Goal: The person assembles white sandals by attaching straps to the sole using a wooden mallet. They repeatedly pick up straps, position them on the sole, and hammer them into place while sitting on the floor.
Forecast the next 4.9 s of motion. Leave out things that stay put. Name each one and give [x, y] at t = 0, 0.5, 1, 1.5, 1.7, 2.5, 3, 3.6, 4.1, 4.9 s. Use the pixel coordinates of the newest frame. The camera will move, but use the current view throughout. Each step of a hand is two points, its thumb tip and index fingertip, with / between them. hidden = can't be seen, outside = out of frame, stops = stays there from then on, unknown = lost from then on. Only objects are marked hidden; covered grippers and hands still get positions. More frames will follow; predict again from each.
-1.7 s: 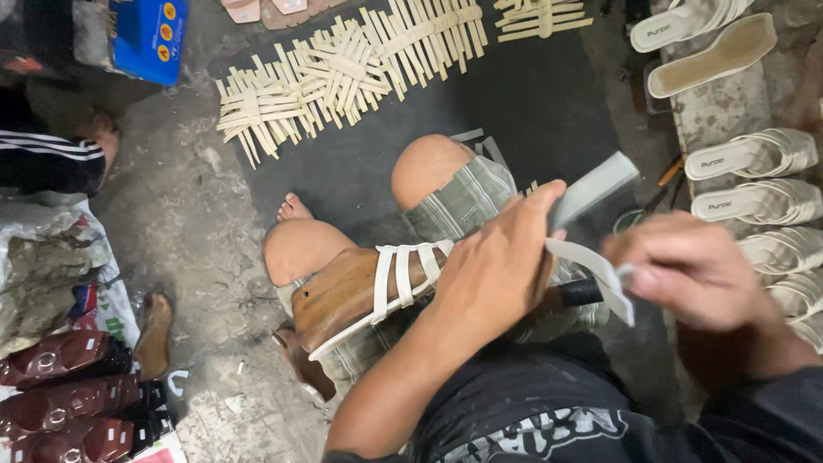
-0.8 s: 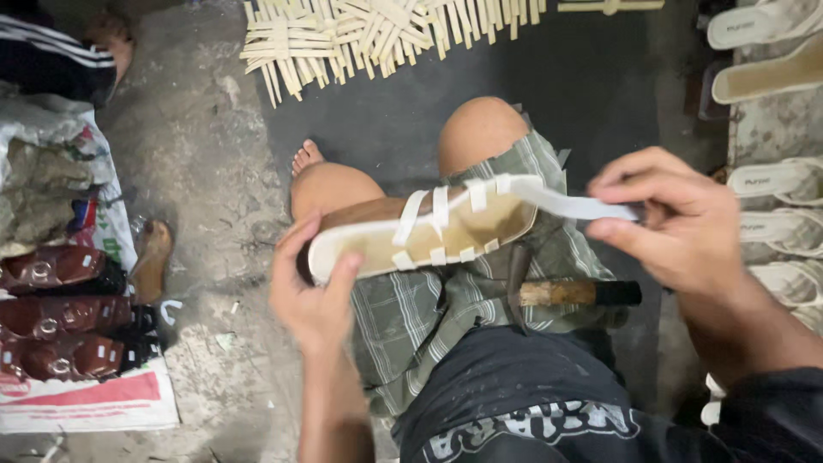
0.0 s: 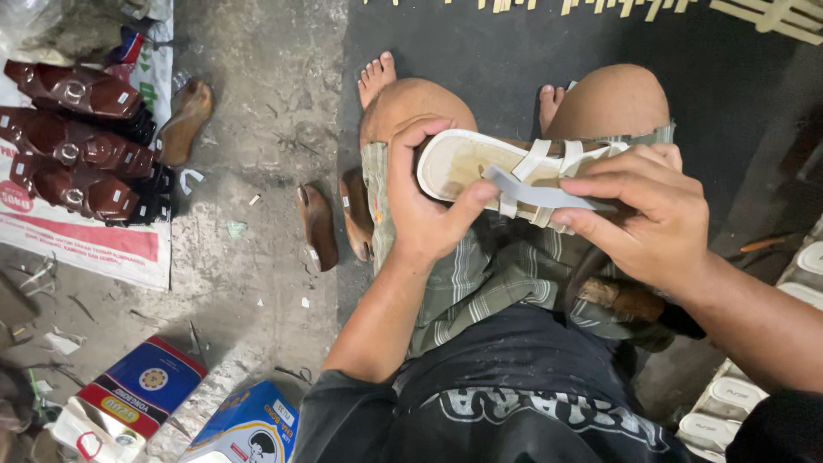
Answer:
white strappy sandal: [517, 177] [519, 176] [515, 173] [519, 177] [516, 169] [503, 219] [441, 182] outside outside outside
wooden shoe last: [512, 145] [525, 143] [523, 142] [511, 141] [503, 134] [551, 256] [550, 321] [572, 333] stops
grey reinforcing strip: [540, 194] [523, 183] [518, 185] [528, 188] [522, 178] hidden hidden hidden hidden hidden
white sandal sole: outside outside outside outside outside outside outside outside outside [502, 198]
left hand: [490, 183]/[443, 126] [495, 168]/[445, 124] [500, 174]/[447, 124] [480, 157]/[432, 126] [450, 149]/[405, 119] [344, 221]/[486, 125] [261, 153]/[390, 74] [596, 262]/[608, 221] [609, 261]/[618, 223] [622, 209]/[600, 129]
right hand: [559, 219]/[573, 186] [556, 217]/[545, 183] [549, 218]/[542, 194] [581, 223]/[564, 192] [627, 232]/[618, 200] [596, 314]/[618, 246] [608, 323]/[596, 250] outside outside [670, 329]/[685, 305]

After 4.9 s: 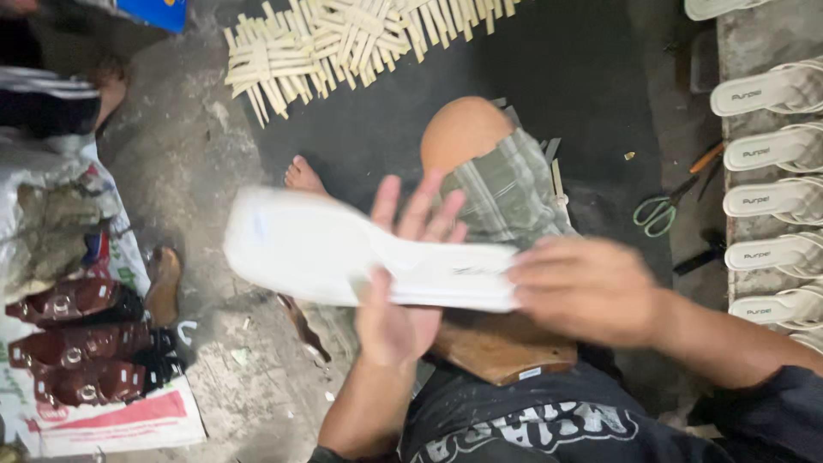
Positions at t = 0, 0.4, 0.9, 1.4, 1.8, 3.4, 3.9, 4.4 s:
wooden shoe last: [504, 347] [453, 317] [449, 255] [469, 326] [470, 315] [401, 266] [428, 288] [454, 313]
white sandal sole: [373, 260] [202, 306] [399, 183] [434, 239] [439, 233] [371, 216] [405, 213] [437, 222]
white four-strap sandal upper: hidden hidden hidden hidden hidden hidden [626, 38] [455, 350]
left hand: [377, 275]/[395, 189] [165, 386]/[222, 274] [368, 283]/[415, 234] [390, 287]/[476, 275] [396, 286]/[482, 276] [384, 224]/[361, 209] [411, 236]/[384, 196] [436, 297]/[407, 242]
right hand: [543, 314]/[530, 294] [499, 343]/[470, 302] [484, 317]/[479, 276] [472, 225]/[461, 207] [479, 217]/[471, 201] unknown

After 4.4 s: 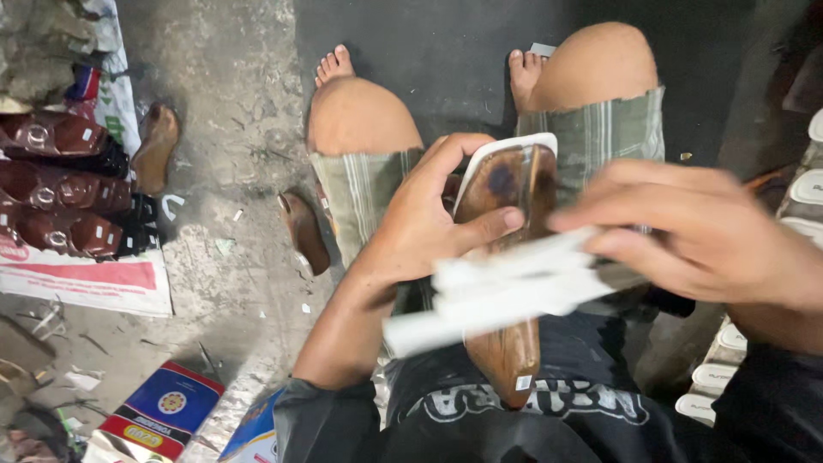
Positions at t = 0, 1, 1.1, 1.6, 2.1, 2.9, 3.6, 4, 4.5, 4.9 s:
wooden shoe last: [504, 251] [506, 283] [503, 285] [507, 268] [513, 256] [518, 272] [517, 267] [537, 295] [568, 296] [544, 304]
white sandal sole: [489, 154] [493, 171] [492, 168] [487, 162] [492, 162] [493, 176] [500, 162] [539, 185] [579, 216] [537, 208]
white four-strap sandal upper: [521, 286] [530, 277] [525, 279] [521, 276] [517, 278] [507, 287] [515, 271] [560, 293] [586, 308] [558, 299]
left hand: [516, 222]/[498, 149] [501, 247]/[497, 172] [501, 250]/[496, 170] [493, 243]/[486, 165] [493, 238]/[494, 171] [479, 247]/[475, 191] [497, 234]/[502, 179] [521, 262]/[480, 210] [490, 239]/[492, 237] [487, 224]/[477, 211]
right hand: [584, 243]/[559, 205] [546, 264]/[536, 217] [576, 264]/[552, 223] [583, 231]/[578, 221] [575, 228]/[572, 212] [568, 214]/[552, 204] [567, 214]/[550, 195] [617, 254]/[581, 192] [640, 265]/[633, 208] [596, 256]/[579, 205]

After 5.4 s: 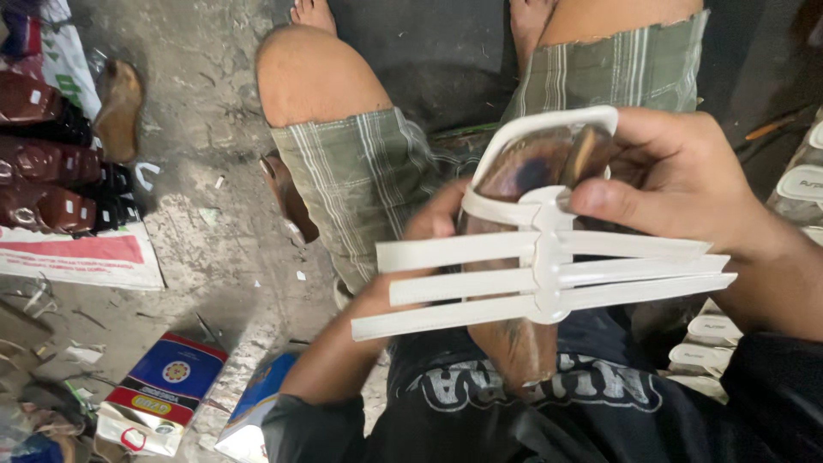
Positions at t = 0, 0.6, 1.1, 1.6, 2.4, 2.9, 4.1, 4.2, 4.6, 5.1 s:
wooden shoe last: [527, 257] [481, 239] [477, 234] [515, 231] [508, 239] [516, 237] [693, 307] [693, 309] [699, 349] [517, 238]
white sandal sole: [514, 132] [443, 106] [440, 97] [492, 96] [488, 104] [499, 106] [662, 238] [663, 244] [679, 297] [489, 130]
white four-strap sandal upper: [547, 255] [483, 226] [484, 220] [537, 212] [524, 222] [532, 233] [704, 303] [705, 311] [738, 372] [524, 260]
left hand: [456, 231]/[488, 210] [406, 239]/[489, 219] [408, 230]/[463, 204] [436, 234]/[486, 208] [486, 340]/[450, 208] [480, 279]/[471, 208] [488, 304]/[497, 301] [490, 307]/[499, 302] [520, 326]/[546, 267] [484, 361]/[463, 249]
right hand: [573, 200]/[548, 145] [656, 251]/[641, 240] [638, 247]/[633, 233] [709, 207]/[658, 204] [595, 272]/[595, 240] [575, 277]/[564, 236] [721, 276]/[714, 225] [725, 274]/[720, 224] [698, 269]/[689, 228] [569, 300]/[554, 265]

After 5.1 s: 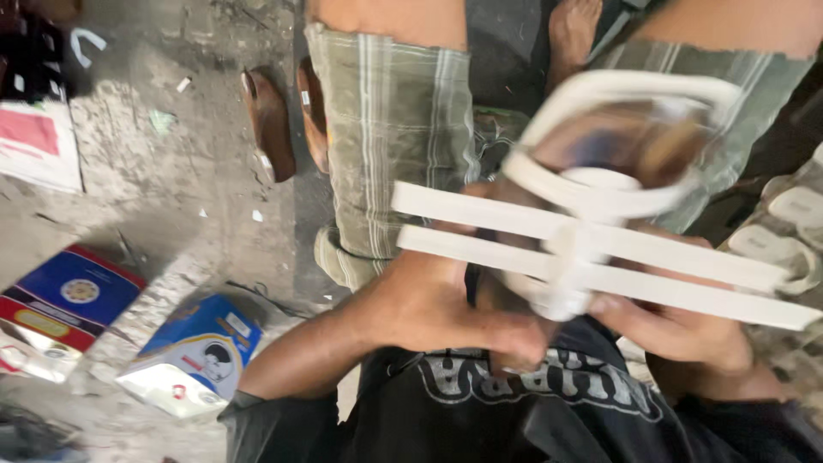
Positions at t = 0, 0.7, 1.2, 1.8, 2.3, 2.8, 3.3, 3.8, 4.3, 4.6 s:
wooden shoe last: [579, 219] [456, 258] [396, 290] [552, 220] [552, 225] [530, 234] [549, 253] [667, 247] [617, 280] [615, 284]
white sandal sole: [592, 87] [477, 213] [464, 284] [564, 83] [561, 84] [549, 111] [563, 153] [729, 116] [657, 180] [658, 195]
white four-strap sandal upper: [579, 244] [419, 256] [461, 370] [552, 230] [549, 229] [519, 244] [528, 275] [680, 270] [683, 285] [688, 284]
left hand: [526, 343]/[527, 215] [440, 312]/[486, 234] [430, 318]/[498, 243] [566, 317]/[520, 184] [570, 304]/[520, 181] [542, 315]/[507, 175] [558, 338]/[544, 186] [631, 360]/[606, 200] [564, 228]/[537, 228] [565, 220]/[547, 219]
right hand: [600, 296]/[595, 257] [545, 286]/[540, 289] [518, 340]/[487, 279] [677, 236]/[664, 230] [682, 218]/[674, 227] [635, 216]/[618, 202] [641, 231]/[644, 202] outside/[726, 113] [803, 193]/[710, 158] outside/[720, 159]

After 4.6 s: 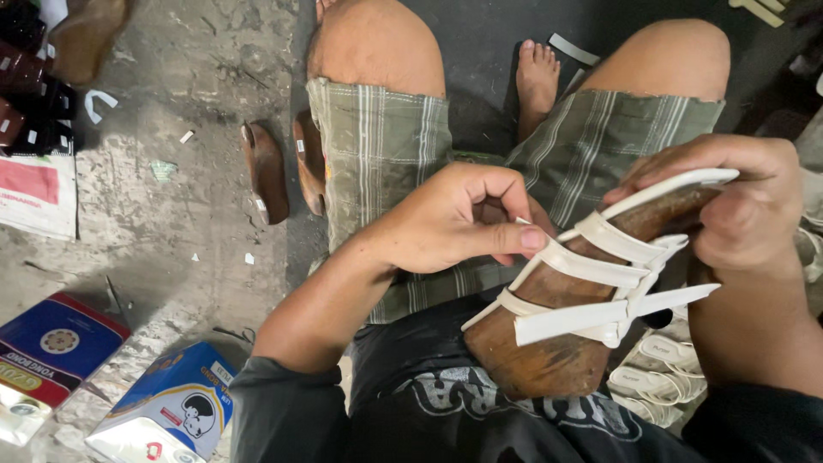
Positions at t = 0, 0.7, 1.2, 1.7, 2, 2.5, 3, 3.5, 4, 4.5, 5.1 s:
wooden shoe last: [579, 293] [599, 230] [558, 245] [603, 287] [633, 312] [555, 244] [494, 247] [494, 364] [555, 121] [541, 90] [577, 86]
white sandal sole: [604, 213] [644, 125] [582, 134] [612, 214] [650, 258] [586, 134] [523, 213] [537, 375] [611, 161] [570, 133] [570, 125]
white four-strap sandal upper: [637, 286] [611, 239] [569, 254] [651, 273] [677, 314] [564, 256] [480, 245] [518, 294] [620, 128] [595, 110] [598, 101]
wooden-handled hammer: [655, 282] [655, 282] [655, 282] [655, 282] [655, 282] [655, 282] [655, 282] [655, 282] [655, 282] [707, 317] [666, 320]
left hand: [529, 236]/[515, 238] [545, 312]/[541, 186] [523, 245]/[506, 202] [529, 245]/[535, 245] [552, 280]/[569, 246] [533, 331]/[501, 189] [482, 290]/[485, 180] [440, 376]/[572, 245] [503, 194]/[447, 118] [479, 114]/[453, 76] [486, 95]/[458, 64]
right hand: [727, 213]/[649, 182] [682, 167]/[662, 106] [609, 288]/[605, 279] [673, 287]/[650, 240] [678, 293]/[668, 252] [597, 297]/[608, 283] [553, 272]/[545, 264] [578, 388]/[508, 293] [542, 293]/[536, 248] [656, 318]/[660, 269] [608, 280]/[623, 251]

